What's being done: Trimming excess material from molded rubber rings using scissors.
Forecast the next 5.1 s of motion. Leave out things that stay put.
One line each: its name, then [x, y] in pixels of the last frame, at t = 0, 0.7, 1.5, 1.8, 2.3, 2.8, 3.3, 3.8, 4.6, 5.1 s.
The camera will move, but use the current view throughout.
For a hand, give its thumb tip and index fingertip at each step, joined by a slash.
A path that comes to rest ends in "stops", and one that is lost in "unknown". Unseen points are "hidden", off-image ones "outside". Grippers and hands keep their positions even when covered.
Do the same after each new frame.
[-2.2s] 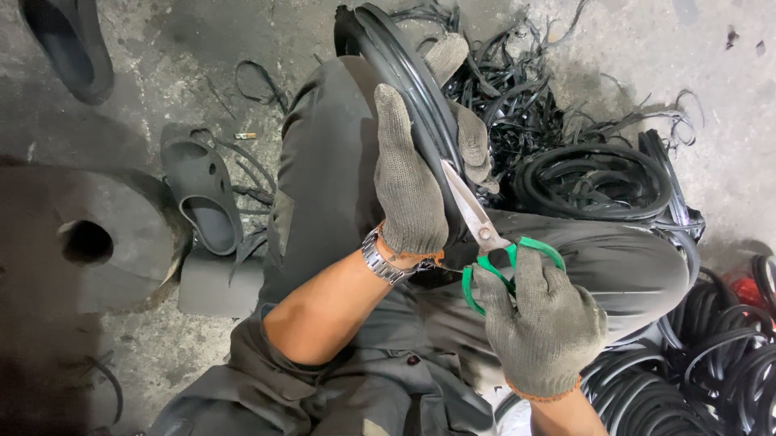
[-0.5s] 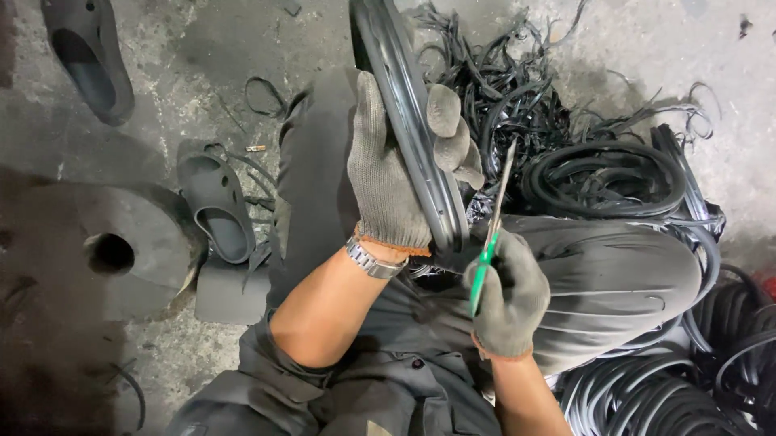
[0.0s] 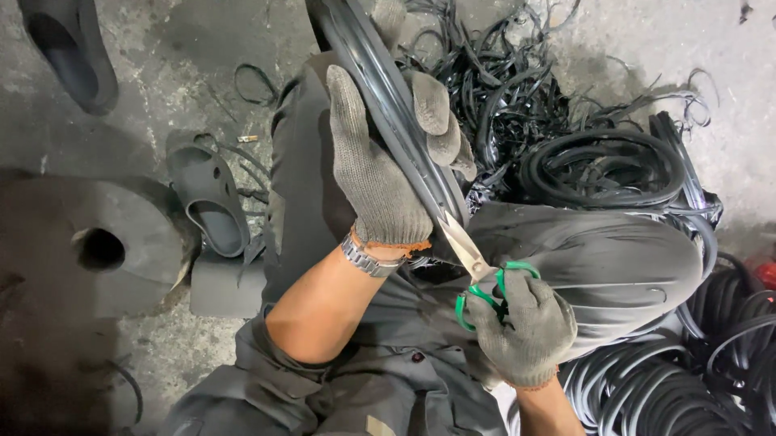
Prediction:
green-handled scissors: [480, 270] [477, 263] [478, 258] [477, 256] [478, 253] [477, 248] [474, 244] [470, 237] [464, 232] [458, 220]
left hand: [328, 79]/[410, 92] [323, 79]/[414, 111] [324, 80]/[405, 99] [327, 83]/[396, 85] [330, 83]/[398, 91] [330, 87]/[399, 85] [324, 87]/[417, 127] [327, 88]/[400, 95] [328, 88]/[423, 132] [329, 86]/[429, 137]
right hand: [470, 292]/[501, 271] [465, 283]/[494, 261] [470, 279]/[505, 254] [469, 276]/[505, 253] [468, 279]/[509, 255] [469, 278]/[511, 249] [468, 277]/[507, 246] [465, 275]/[504, 248] [458, 268]/[496, 244] [454, 260]/[500, 225]

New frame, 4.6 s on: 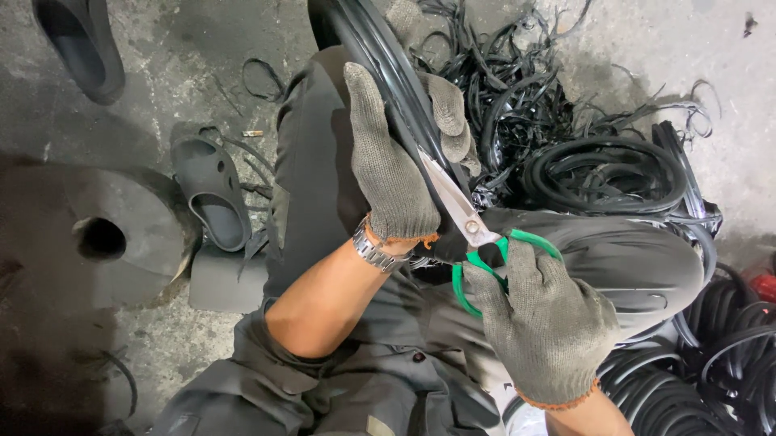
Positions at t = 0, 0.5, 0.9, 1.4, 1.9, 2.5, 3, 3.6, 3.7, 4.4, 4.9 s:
green-handled scissors: [474, 229] [469, 217] [466, 209] [460, 195] [585, 153] [526, 180] [485, 193] [477, 257] [472, 256] [464, 244] [469, 244]
black molded rubber ring: [403, 105] [403, 105] [404, 105] [408, 94] [418, 94] [423, 75] [395, 103] [385, 97] [384, 97] [381, 94] [378, 92]
left hand: [346, 75]/[442, 125] [348, 74]/[447, 130] [348, 73]/[447, 125] [352, 65]/[443, 117] [370, 72]/[452, 115] [363, 96]/[468, 30] [320, 38]/outside [297, 35]/[392, 102] [299, 38]/[392, 103] [298, 20]/[380, 36] [292, 26]/[378, 79]
right hand: [467, 265]/[507, 242] [463, 257]/[511, 224] [459, 251]/[505, 221] [458, 239]/[485, 213] [598, 174]/[539, 168] [459, 223]/[503, 191] [446, 234]/[478, 200] [462, 276]/[488, 246] [459, 273]/[488, 244] [450, 259]/[483, 237] [456, 261]/[491, 236]

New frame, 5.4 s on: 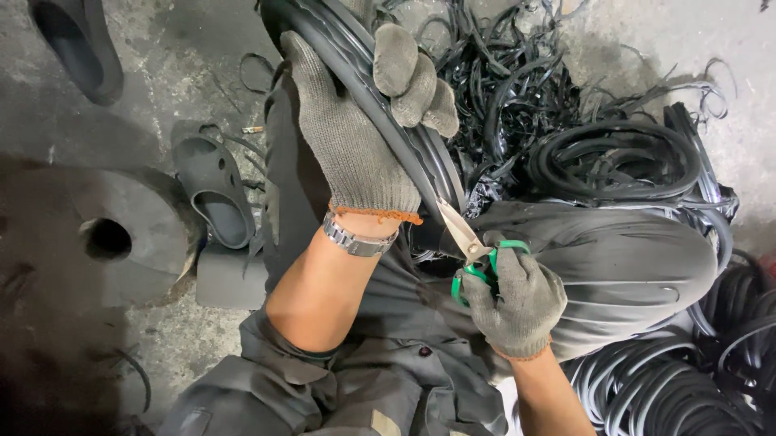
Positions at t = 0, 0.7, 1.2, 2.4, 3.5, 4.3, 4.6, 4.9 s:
green-handled scissors: [475, 251] [481, 246] [481, 243] [481, 233] [479, 216] [480, 216] [473, 205] [471, 199]
black molded rubber ring: [370, 99] [379, 98] [375, 98] [373, 94] [369, 88] [379, 87] stops
left hand: [280, 34]/[377, 93] [294, 49]/[402, 84] [292, 46]/[404, 91] [297, 54]/outside [304, 52]/outside [315, 61]/[421, 1] [322, 63]/[432, 2] [323, 61]/[429, 3]
right hand: [466, 269]/[497, 241] [468, 268]/[502, 238] [467, 267]/[503, 239] [473, 269]/[504, 248] [474, 258]/[506, 232] [475, 249]/[507, 217] [464, 244]/[497, 209] [460, 241]/[497, 203]

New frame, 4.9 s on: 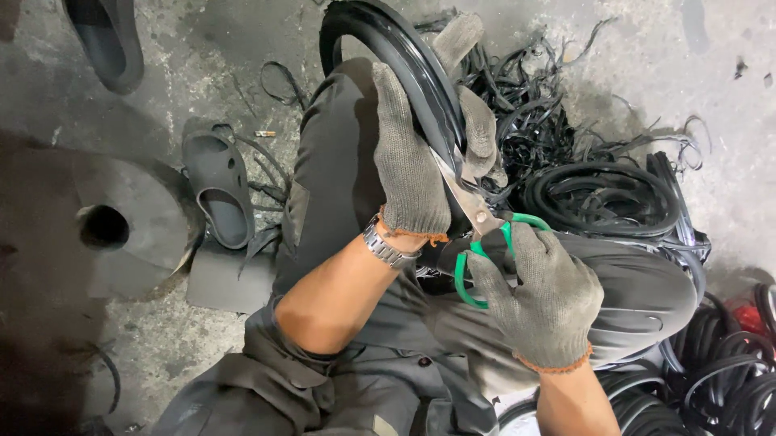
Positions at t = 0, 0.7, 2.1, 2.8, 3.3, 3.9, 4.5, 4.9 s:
green-handled scissors: [483, 220] [490, 221] [494, 220] [497, 186] [701, 142] [541, 207] [497, 274] [479, 257]
black molded rubber ring: [422, 104] [424, 105] [420, 111] [428, 112] [444, 115] [457, 115] [435, 118] [428, 124]
left hand: [376, 75]/[474, 39] [384, 76]/[474, 45] [382, 93]/[466, 58] [398, 92]/[482, 66] [419, 102]/[498, 92] [416, 104]/[517, 67] [375, 63]/[463, 11] [372, 73]/[443, 29]
right hand: [469, 259]/[508, 227] [481, 260]/[514, 236] [490, 260]/[513, 239] [501, 230]/[519, 213] [692, 184]/[648, 170] [488, 238]/[519, 212] [487, 292]/[505, 279] [462, 286]/[504, 261]

